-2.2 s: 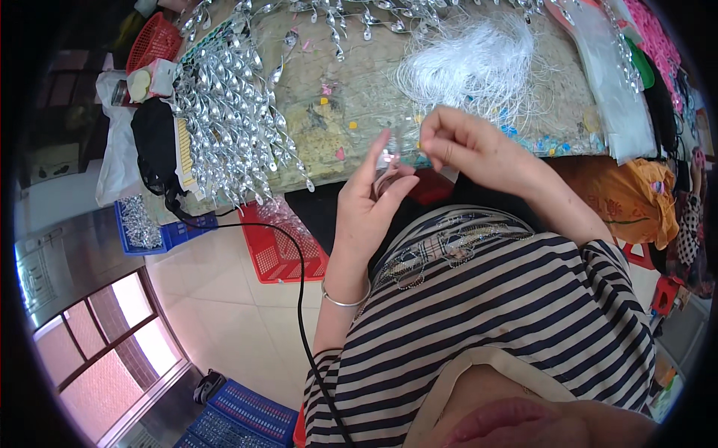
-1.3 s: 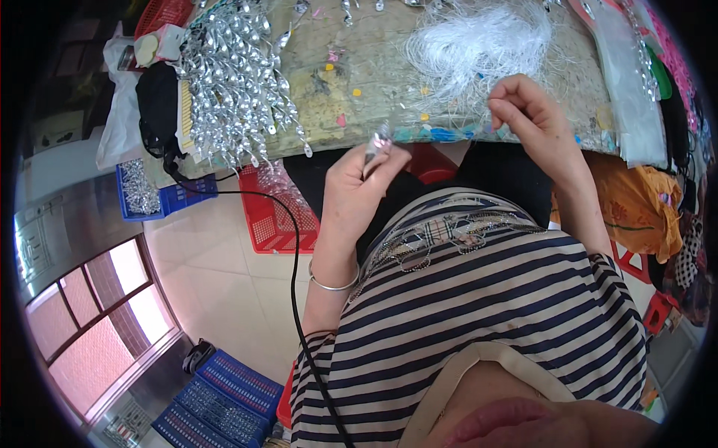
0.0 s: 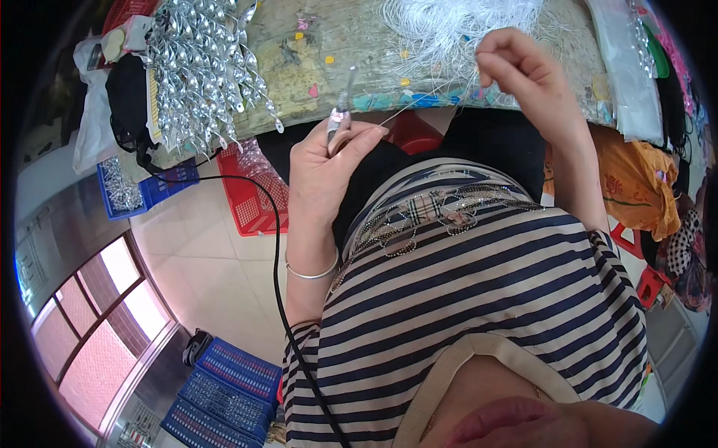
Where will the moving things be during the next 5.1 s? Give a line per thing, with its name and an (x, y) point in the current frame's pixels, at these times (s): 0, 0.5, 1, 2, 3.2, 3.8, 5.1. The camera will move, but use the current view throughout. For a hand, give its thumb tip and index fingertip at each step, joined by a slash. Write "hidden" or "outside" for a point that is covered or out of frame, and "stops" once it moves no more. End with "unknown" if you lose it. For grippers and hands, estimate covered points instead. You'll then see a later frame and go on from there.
silver twisted icicle ornament: (335, 127) (361, 122) (365, 121) (378, 93) (387, 102) (386, 104) (386, 126)
thin silver string: (421, 99) (382, 74) (389, 77) (420, 85) (397, 87) (397, 86) (399, 92)
left hand: (376, 136)/(374, 130) (401, 131)/(400, 127) (403, 134)/(400, 128) (364, 112)/(385, 110) (392, 125)/(378, 81) (394, 129)/(379, 82) (394, 143)/(393, 96)
right hand: (482, 65)/(473, 54) (424, 123)/(423, 120) (418, 134)/(410, 135) (441, 88)/(432, 90) (423, 95)/(408, 45) (423, 99)/(412, 59) (428, 115)/(413, 81)

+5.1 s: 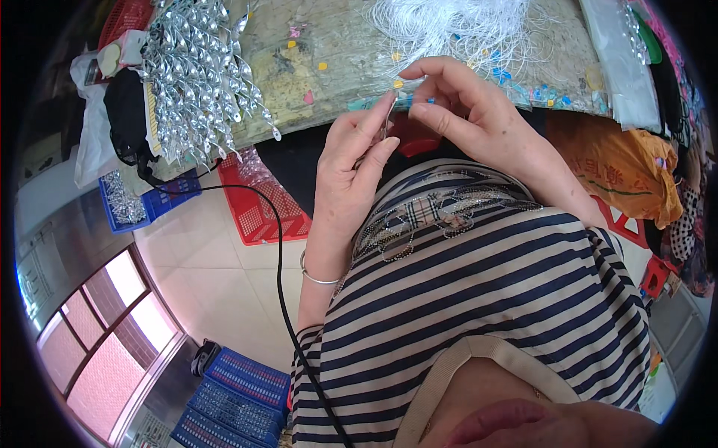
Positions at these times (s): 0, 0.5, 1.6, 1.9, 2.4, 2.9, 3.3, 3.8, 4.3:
silver twisted icicle ornament: (381, 129) (395, 129) (348, 160) (292, 223) (299, 206) (304, 206) stops
thin silver string: (393, 94) (402, 108) (409, 120) (399, 117) (411, 100) (405, 99) (410, 106) (421, 103) (414, 111)
left hand: (390, 145)/(386, 98) (396, 150)/(400, 111) (345, 154)/(347, 144) (374, 126)/(379, 112) (385, 130)/(391, 124) (399, 119)/(407, 111) (398, 117)/(405, 109) (412, 126)/(418, 116) (406, 121)/(413, 112)
right hand: (422, 115)/(406, 82) (411, 101)/(411, 100) (480, 91)/(481, 92) (433, 102)/(429, 103) (444, 68)/(442, 71) (422, 94)/(414, 87) (427, 114)/(414, 107) (429, 83)/(418, 88) (420, 99)/(408, 98)

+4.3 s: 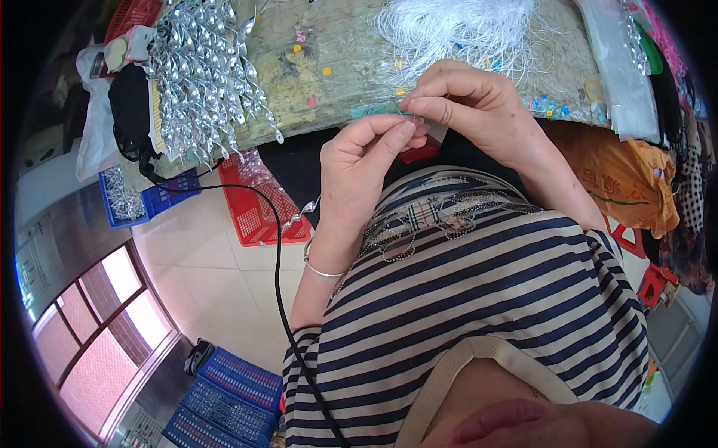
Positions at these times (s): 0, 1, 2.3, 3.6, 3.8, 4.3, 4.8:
right hand: (421, 107)/(410, 106) (428, 93)/(411, 100) (426, 122)/(418, 121) (428, 113)/(422, 115) (429, 111)/(420, 117) (431, 106)/(425, 117) (438, 103)/(418, 115)

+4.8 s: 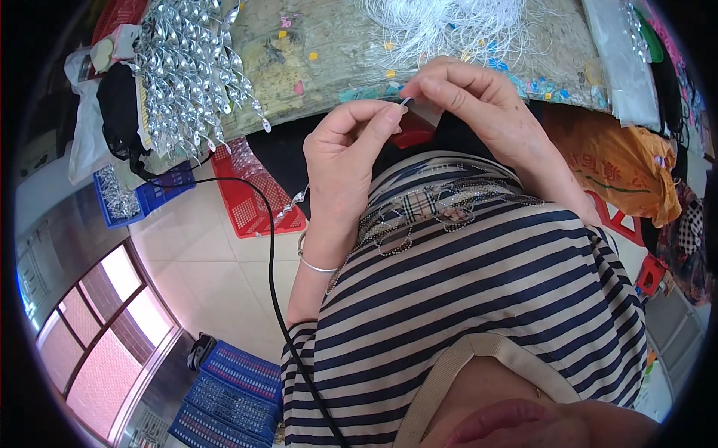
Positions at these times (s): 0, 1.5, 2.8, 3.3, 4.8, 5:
thin silver string: (405, 102) (390, 107) (389, 105) (395, 107) (412, 111) (417, 97)
left hand: (393, 114)/(395, 107) (384, 115)/(387, 101) (391, 118)/(395, 115) (397, 123)/(398, 113) (409, 122)/(408, 112) (407, 121)/(408, 109)
right hand: (430, 84)/(408, 97) (413, 119)/(410, 109) (418, 91)/(408, 86) (422, 112)/(416, 102) (422, 96)/(412, 105) (426, 75)/(418, 87)

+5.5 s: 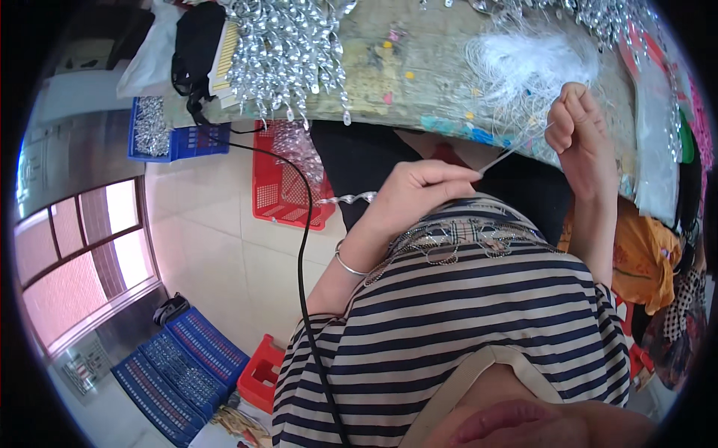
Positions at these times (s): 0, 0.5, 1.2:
silver twisted icicle ornament: (350, 198) (401, 159) (248, 14)
left hand: (464, 190)/(472, 178) (394, 176)/(401, 163) (255, 43)/(246, 25)
right hand: (576, 91)/(567, 96) (574, 76)/(560, 70) outside

